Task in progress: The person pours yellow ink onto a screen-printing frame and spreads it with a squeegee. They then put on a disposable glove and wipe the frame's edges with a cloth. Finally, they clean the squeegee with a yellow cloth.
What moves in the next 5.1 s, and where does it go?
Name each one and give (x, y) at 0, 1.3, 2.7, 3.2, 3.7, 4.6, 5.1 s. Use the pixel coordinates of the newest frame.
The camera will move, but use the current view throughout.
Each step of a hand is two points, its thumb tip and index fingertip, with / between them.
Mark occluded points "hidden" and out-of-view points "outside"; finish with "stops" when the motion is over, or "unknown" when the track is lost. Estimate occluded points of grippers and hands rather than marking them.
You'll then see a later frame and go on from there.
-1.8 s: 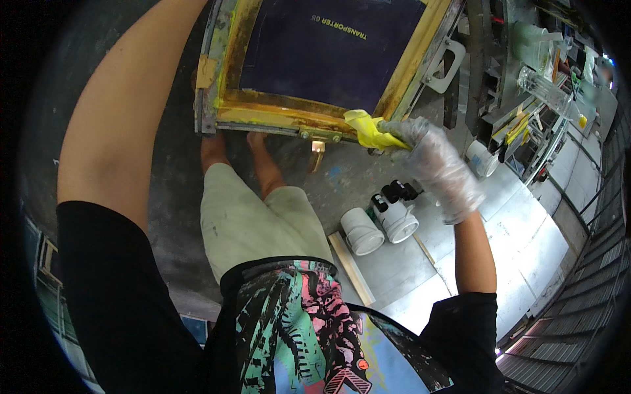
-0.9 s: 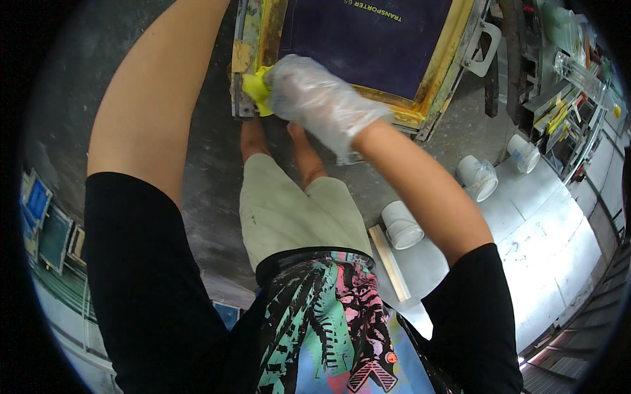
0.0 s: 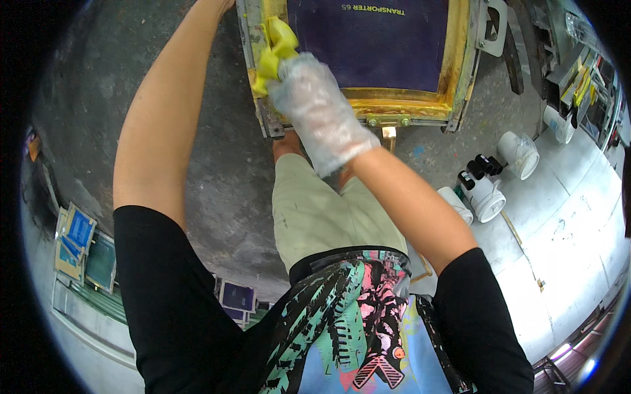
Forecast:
yellow cloth: (275, 51) (293, 97) (392, 100) (373, 87) (285, 92) (423, 86) (423, 80)
left hand: outside outside (262, 125)/(262, 114) (266, 115)/(266, 107) (267, 114)/(268, 106) (277, 109)/(276, 102) (244, 126)/(232, 112)
right hand: (269, 76)/(276, 69) (318, 100)/(313, 97) (404, 107)/(395, 92) (379, 95)/(379, 82) (292, 86)/(299, 83) (433, 92)/(440, 90) (429, 102)/(422, 81)

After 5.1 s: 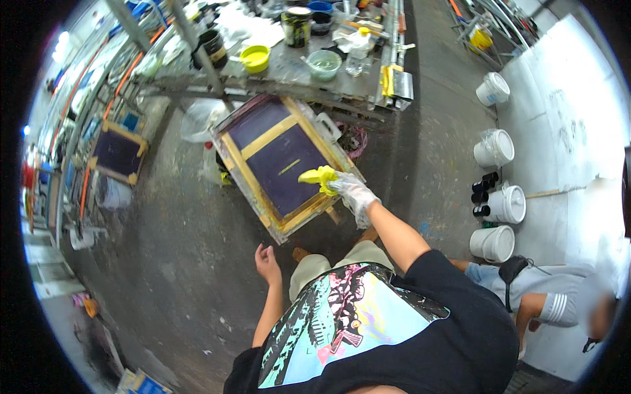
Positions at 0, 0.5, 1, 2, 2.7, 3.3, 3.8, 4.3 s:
yellow cloth: (319, 178) (460, 154) (480, 173) (459, 72) (439, 36) (427, 37) (439, 66) (434, 65)
metal-handled squeegee with yellow blade: (397, 84) (397, 84) (397, 84) (404, 56) (427, 60) (420, 59) (396, 35) (440, 67)
left hand: (269, 250)/(261, 248) (364, 162)/(365, 163) (396, 98)/(389, 109) (399, 60)/(393, 63) (424, 51)/(416, 59) (413, 46)/(411, 54) (388, 28)/(384, 33) (431, 76)/(443, 73)
right hand: (327, 184)/(322, 179) (473, 157)/(459, 152) (491, 172)/(484, 168) (465, 70)/(458, 67) (443, 46)/(441, 44) (429, 47)/(423, 38) (437, 53)/(429, 59) (437, 57)/(426, 58)

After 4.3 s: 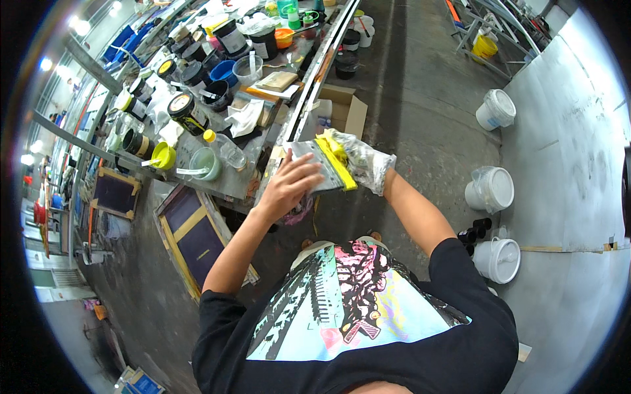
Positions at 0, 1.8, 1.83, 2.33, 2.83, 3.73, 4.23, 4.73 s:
yellow cloth: (335, 148) (357, 183) (354, 184) (316, 177) (318, 174) (298, 169) (304, 159) (308, 162)
metal-handled squeegee with yellow blade: (321, 164) (278, 182) (279, 182) (287, 181) stops
left hand: (305, 182)/(320, 177) (267, 172)/(270, 180) (269, 172)/(272, 180) (275, 173)/(274, 179) (278, 172)/(275, 178) (278, 174)/(274, 184) stops
right hand: (337, 135)/(326, 137) (364, 171)/(357, 166) (364, 171)/(357, 166) (314, 171)/(317, 167) (318, 166)/(321, 158) (297, 158)/(297, 160) (301, 154)/(305, 151) (304, 150)/(310, 150)

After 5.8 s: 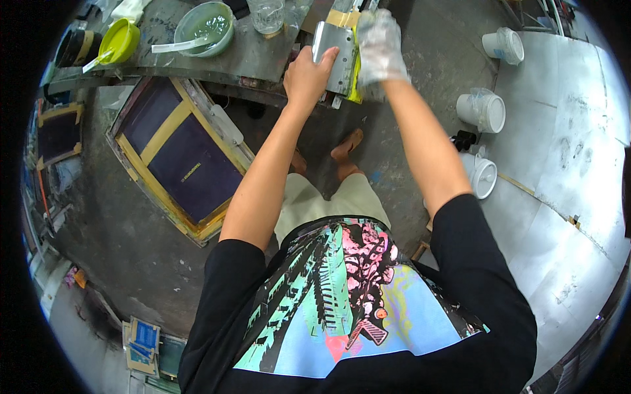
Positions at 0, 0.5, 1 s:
yellow cloth: (359, 34) (353, 74) (392, 115)
right hand: (356, 30)/(363, 28) (352, 70)/(355, 77) (412, 99)/(394, 95)

